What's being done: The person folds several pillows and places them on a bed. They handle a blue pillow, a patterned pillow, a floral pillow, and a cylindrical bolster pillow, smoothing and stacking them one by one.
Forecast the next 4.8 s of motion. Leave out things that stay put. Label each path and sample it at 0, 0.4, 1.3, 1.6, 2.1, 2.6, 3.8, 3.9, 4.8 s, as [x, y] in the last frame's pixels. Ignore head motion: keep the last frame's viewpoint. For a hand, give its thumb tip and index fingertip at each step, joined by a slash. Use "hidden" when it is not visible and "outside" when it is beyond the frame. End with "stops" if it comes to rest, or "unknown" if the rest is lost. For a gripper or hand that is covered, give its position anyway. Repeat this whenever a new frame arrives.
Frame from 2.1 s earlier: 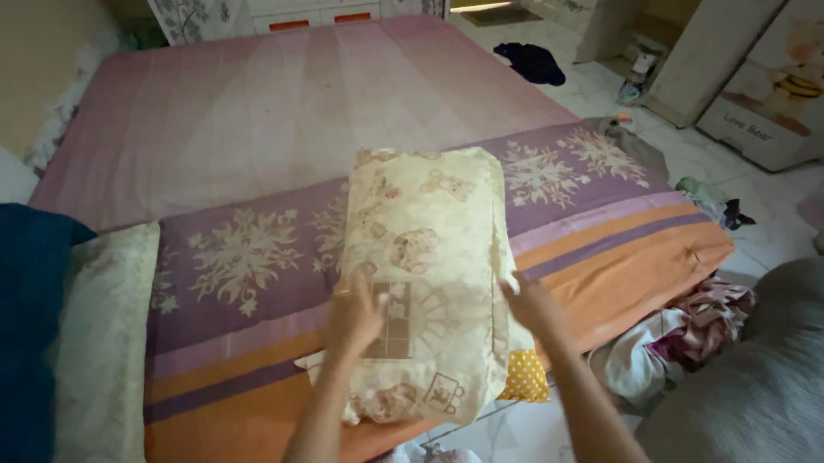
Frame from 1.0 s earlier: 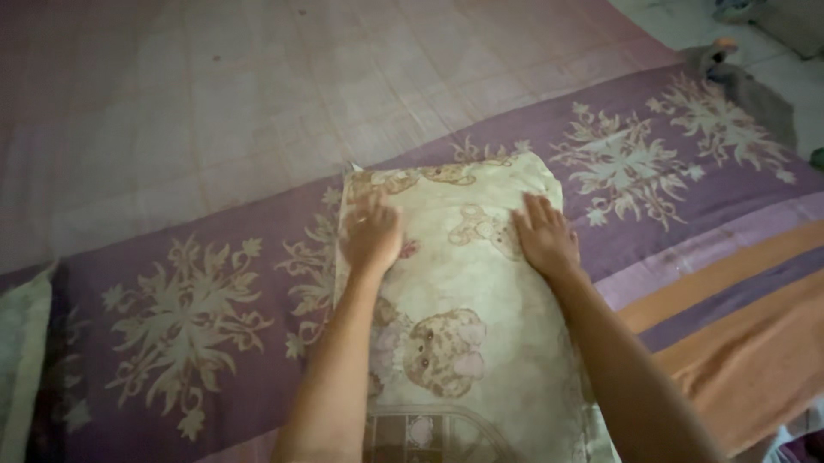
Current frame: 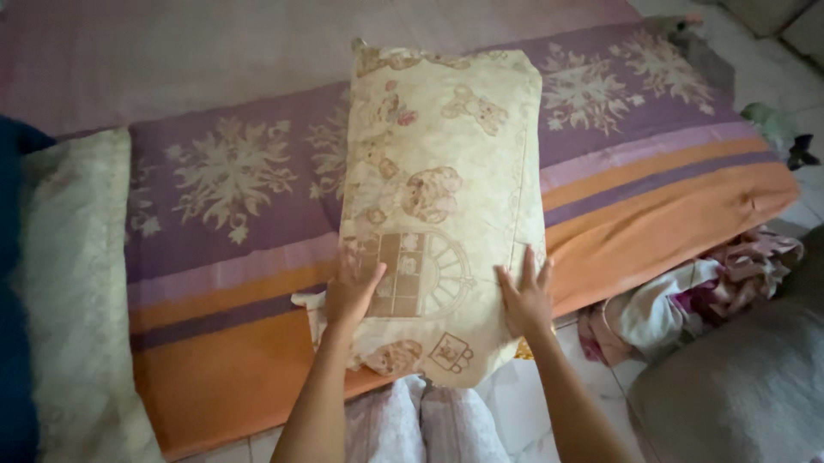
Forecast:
cream teddy-bear print pillow: [442, 212] [440, 223] [304, 169] [204, 140] [112, 83] outside outside outside hidden
left hand: [383, 269]/[344, 249] [357, 277]/[344, 267] [144, 180]/[162, 184] [21, 159]/[47, 164] outside outside [129, 57]/[104, 35] [167, 57]/[150, 34] [568, 258]/[556, 205]
right hand: [498, 275]/[525, 244] [511, 278]/[511, 292] [376, 215]/[375, 218] [291, 166]/[300, 174] [215, 110]/[222, 120] [86, 65]/[101, 80] [221, 48]/[252, 21] [262, 53]/[295, 26] [642, 290]/[676, 276]

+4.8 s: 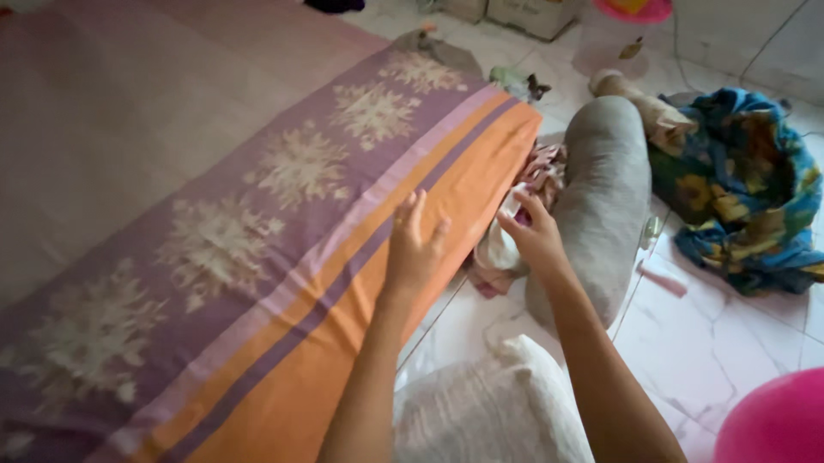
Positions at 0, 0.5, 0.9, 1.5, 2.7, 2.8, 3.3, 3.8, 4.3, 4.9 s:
green floral pillow: [682, 174] [682, 174] [682, 174] [682, 174] [689, 159] [689, 155] [701, 166] [636, 214] [618, 237] [591, 167]
blue floral blanket: [747, 190] [747, 190] [747, 190] [747, 190] [747, 190] [770, 183] [792, 239] [715, 330] stops
left hand: [446, 220]/[420, 192] [607, 214]/[583, 188] [668, 178]/[649, 157] [668, 174]/[652, 152] [644, 198]/[630, 169] [642, 196]/[627, 171] [672, 137]/[662, 164] [598, 195]/[579, 182] [615, 196]/[611, 187] [552, 130]/[554, 102]
right hand: [500, 216]/[512, 196] [659, 218]/[666, 207] [696, 199]/[702, 195] [707, 189]/[721, 184] [707, 157]/[707, 157] [706, 153]/[706, 153] [745, 133]/[752, 133] [622, 201]/[629, 201] [698, 276]/[654, 272] [666, 224]/[644, 214]

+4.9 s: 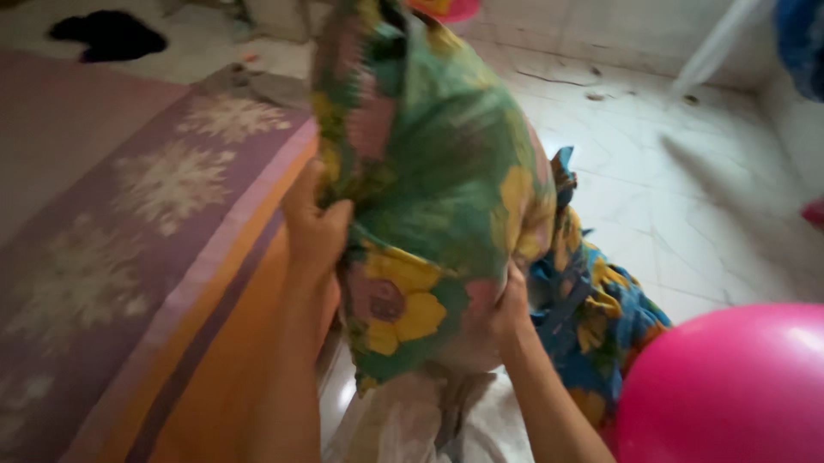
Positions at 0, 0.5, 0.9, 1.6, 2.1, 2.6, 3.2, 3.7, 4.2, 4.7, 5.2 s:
green floral pillow: [431, 199] [251, 291] [258, 290] [258, 290] [258, 290] [258, 301] [182, 267] [152, 301] [152, 301] [152, 301] [175, 305]
left hand: [341, 207]/[335, 174] [152, 327]/[121, 316] [197, 312]/[162, 294] [164, 243]/[140, 235] [132, 275]/[97, 280] [132, 347]/[97, 384] outside outside [175, 282]/[155, 258] [92, 305]/[54, 305] [57, 391]/[14, 408]
right hand: [503, 254]/[484, 247] [296, 333]/[313, 320] [212, 329]/[214, 287] [223, 209]/[223, 187] [343, 208]/[349, 190] [370, 231]/[373, 241] [296, 159]/[299, 145] [204, 187]/[210, 124] [181, 278]/[172, 245] [249, 224]/[260, 195] [321, 237]/[333, 241]

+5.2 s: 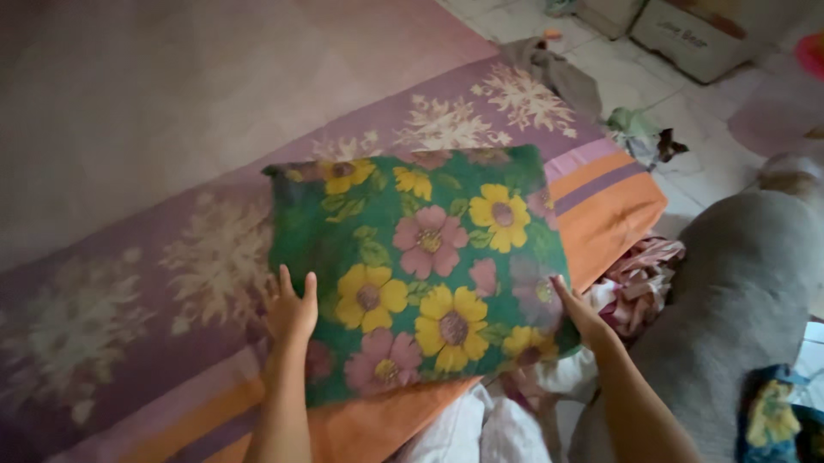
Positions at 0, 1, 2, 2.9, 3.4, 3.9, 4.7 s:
green floral pillow: [422, 270] [408, 277] [410, 344] [414, 293] stops
left hand: [311, 275]/[280, 265] [257, 329]/[263, 321] [225, 218]/[210, 193] [345, 206]/[322, 172] [425, 250]/[420, 223] [373, 196]/[365, 183] [391, 202]/[380, 188]
right hand: [559, 278]/[555, 282] [563, 283]/[556, 277] [548, 187]/[544, 169] [481, 191]/[510, 160] [416, 255]/[416, 221] [448, 200]/[457, 179] [466, 212]/[473, 190]

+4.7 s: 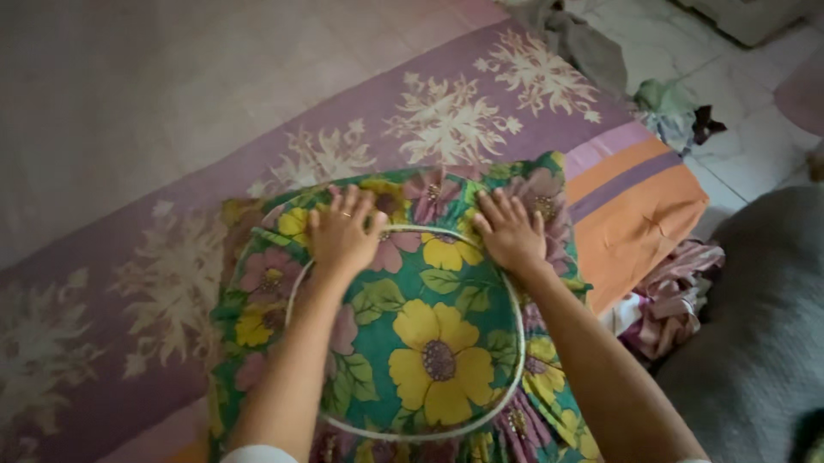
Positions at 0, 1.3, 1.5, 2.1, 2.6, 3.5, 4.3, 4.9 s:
green floral pillow: [399, 322] [399, 322] [399, 322] [399, 322] [406, 328] [312, 286] outside outside
left hand: [379, 213]/[367, 192] [400, 345]/[362, 297] [398, 320]/[362, 276] [326, 339]/[286, 320] [238, 346]/[214, 337] [34, 426]/outside outside outside
right hand: [473, 221]/[483, 192] [439, 335]/[466, 285] [434, 315]/[461, 268] [486, 319]/[541, 285] [523, 303]/[579, 280] [434, 176]/[433, 168] outside outside

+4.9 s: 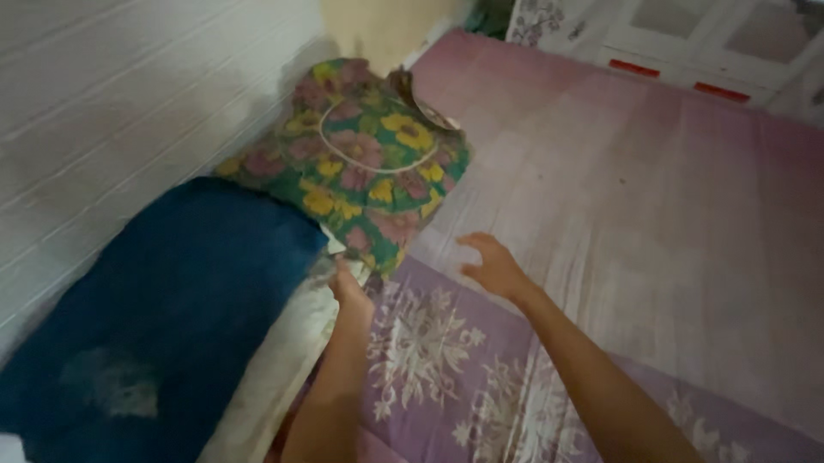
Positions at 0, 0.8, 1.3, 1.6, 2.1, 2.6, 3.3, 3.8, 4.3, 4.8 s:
left hand: [335, 256]/[339, 267] [692, 392]/[671, 368] outside outside outside outside outside outside outside outside
right hand: [461, 270]/[459, 242] [749, 459]/[763, 439] outside outside outside outside outside unknown

